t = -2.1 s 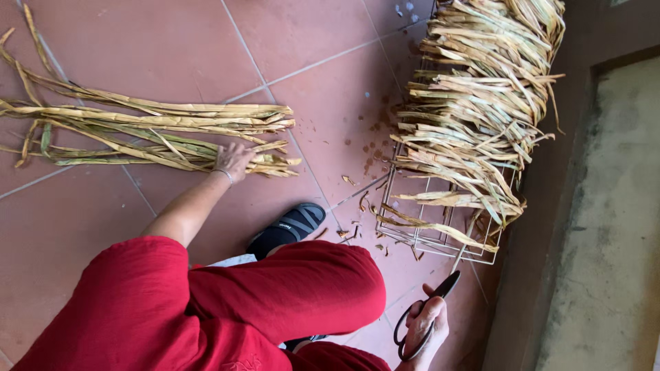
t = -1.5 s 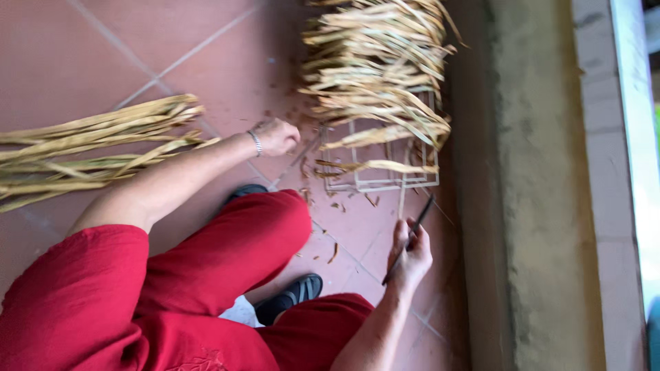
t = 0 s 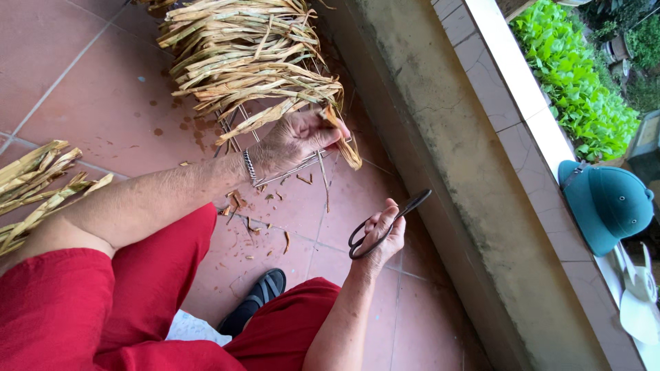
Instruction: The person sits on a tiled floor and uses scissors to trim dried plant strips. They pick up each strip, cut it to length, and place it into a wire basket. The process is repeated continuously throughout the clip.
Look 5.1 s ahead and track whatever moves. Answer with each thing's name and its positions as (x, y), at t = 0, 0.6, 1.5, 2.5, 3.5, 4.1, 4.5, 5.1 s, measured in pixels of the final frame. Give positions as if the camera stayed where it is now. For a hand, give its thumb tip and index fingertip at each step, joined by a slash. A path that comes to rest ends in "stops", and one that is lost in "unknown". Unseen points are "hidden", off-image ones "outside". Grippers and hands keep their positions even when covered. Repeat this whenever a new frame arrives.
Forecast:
black scissors: (388, 222) (336, 201) (313, 203) (314, 209) (309, 204) (321, 203) (332, 206) (290, 252)
dried plant strip: (338, 134) (274, 199) (257, 208) (300, 165) hidden (235, 214) (317, 187) (259, 184)
left hand: (330, 136)/(339, 138) (323, 165)/(322, 165) (314, 168)/(313, 173) (304, 172)/(310, 168) (299, 166)/(298, 168) (296, 180)/(312, 165) (300, 185)/(306, 167) (265, 124)/(267, 128)
right hand: (393, 207)/(387, 203) (351, 203)/(325, 181) (316, 199)/(301, 190) (301, 201)/(316, 181) (301, 197)/(301, 187) (314, 187)/(309, 194) (326, 190)/(323, 188) (273, 257)/(273, 261)

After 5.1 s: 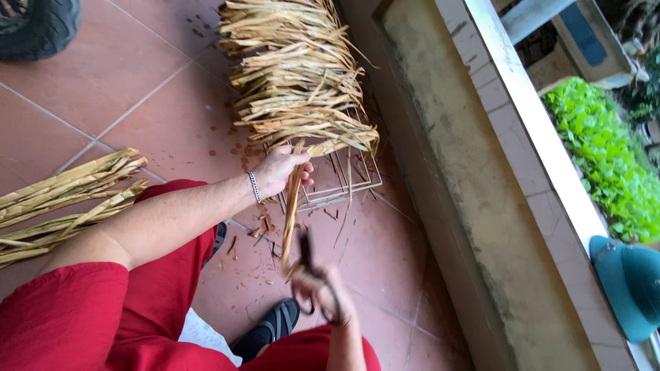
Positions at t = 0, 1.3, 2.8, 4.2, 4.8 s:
black scissors: (310, 273) (259, 325) (337, 238) (394, 239) (391, 235)
dried plant strip: (292, 206) (263, 216) (232, 229) outside hidden
left hand: (308, 153)/(308, 156) (306, 121)/(313, 125) (317, 200)/(317, 202) outside outside
right hand: (295, 276)/(293, 280) (261, 328)/(264, 323) (331, 233)/(336, 215) (403, 224)/(387, 222) (399, 219)/(385, 218)

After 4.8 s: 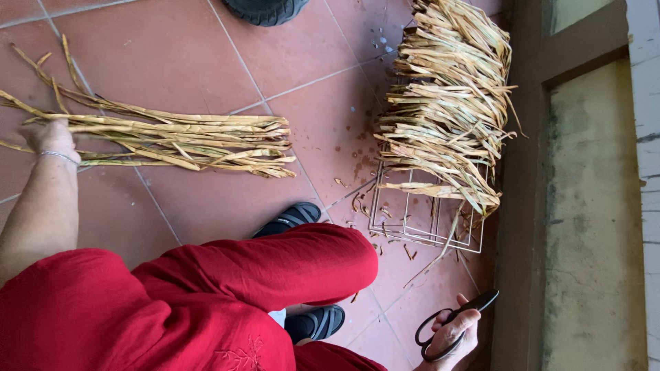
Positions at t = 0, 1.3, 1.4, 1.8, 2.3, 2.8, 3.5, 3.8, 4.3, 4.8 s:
black scissors: (456, 321) (445, 342) (443, 340) (444, 321) (442, 329) (446, 321) (424, 269) (434, 269) (427, 266) (433, 267)
pair of dried plant strips: (431, 190) (431, 190) (432, 202) (432, 205) (429, 206) (422, 221) (442, 278) (451, 272) (445, 266) (440, 254)
left hand: (68, 106)/(38, 104) (372, 185)/(375, 184) (379, 185)/(383, 184) (382, 199)/(397, 199) (381, 209)/(379, 202) (373, 217)/(368, 221) (406, 231)/(410, 239) (420, 249)/(432, 236) (424, 244)/(428, 236) (431, 233)/(427, 226)
right hand: (475, 312)/(457, 298) (456, 335)/(443, 317) (456, 333)/(444, 315) (456, 313)/(444, 298) (454, 323)/(442, 306) (459, 312)/(445, 298) (404, 256)/(426, 247) (416, 252)/(435, 249) (420, 251)/(428, 252) (433, 261)/(432, 248)

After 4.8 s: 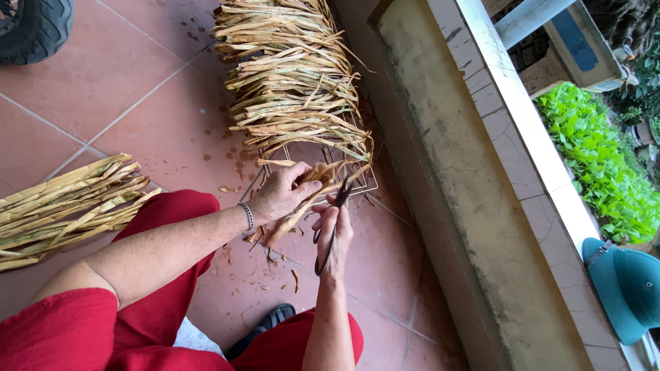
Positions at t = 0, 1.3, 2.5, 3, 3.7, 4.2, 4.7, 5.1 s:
black scissors: (335, 211) (321, 225) (320, 229) (319, 228) (317, 226) (344, 229) (331, 236) (327, 279)
pair of dried plant strips: (307, 196) (301, 198) (299, 203) (297, 202) (296, 203) (303, 197) (327, 216) (299, 248)
left hand: (319, 185)/(315, 180) (322, 197)/(329, 194) (317, 203)/(323, 204) (318, 196)/(321, 195) (318, 197)/(324, 194) (319, 207)/(320, 197) (317, 214)/(330, 190) (278, 216)/(276, 233)
right hand: (331, 206)/(329, 196) (320, 217)/(312, 217) (321, 219)/(311, 220) (316, 218)/(311, 209) (314, 218)/(312, 220) (341, 212)/(333, 212) (318, 221)/(321, 217) (306, 271)/(310, 264)

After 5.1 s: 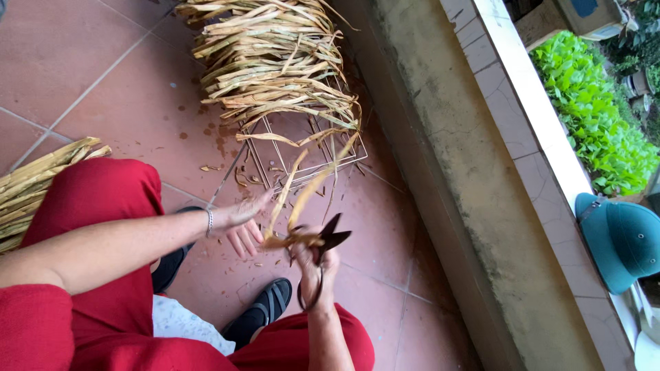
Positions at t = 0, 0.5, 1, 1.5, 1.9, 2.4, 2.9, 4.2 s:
black scissors: (319, 250) (240, 315) (229, 311) (226, 325) (229, 320) (314, 230) (333, 216) (363, 212)
pair of dried plant strips: (289, 222) (258, 227) (253, 208) (249, 181) (241, 181) (233, 181) (238, 198) (227, 146)
left hand: (265, 190)/(265, 208) (283, 165)/(284, 172) (279, 126)/(282, 133) (260, 75)/(271, 81) (267, 71)/(277, 75) (298, 146)/(303, 149) (300, 174)/(302, 183) (266, 69)/(272, 74)
right hand: (297, 244)/(300, 237) (226, 333)/(227, 321) (228, 320)/(236, 309) (236, 328)/(239, 321) (234, 338)/(235, 317) (322, 226)/(298, 215) (338, 210)/(324, 202) (377, 204)/(355, 196)

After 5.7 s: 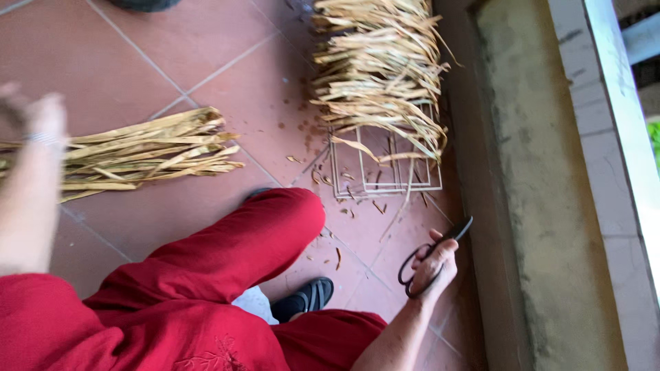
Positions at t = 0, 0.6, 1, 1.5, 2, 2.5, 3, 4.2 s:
black scissors: (435, 253) (434, 267) (435, 264) (441, 260) (406, 230) (400, 227) (395, 222) (393, 221)
dried plant strip: (373, 159) (373, 161) (390, 163) (424, 158) (393, 208) stops
right hand: (453, 242)/(430, 235) (450, 257)/(431, 249) (451, 256)/(432, 246) (450, 244)/(441, 232) (406, 221)/(411, 202) (396, 216)/(410, 199) (396, 211)/(397, 201) (389, 210)/(404, 199)

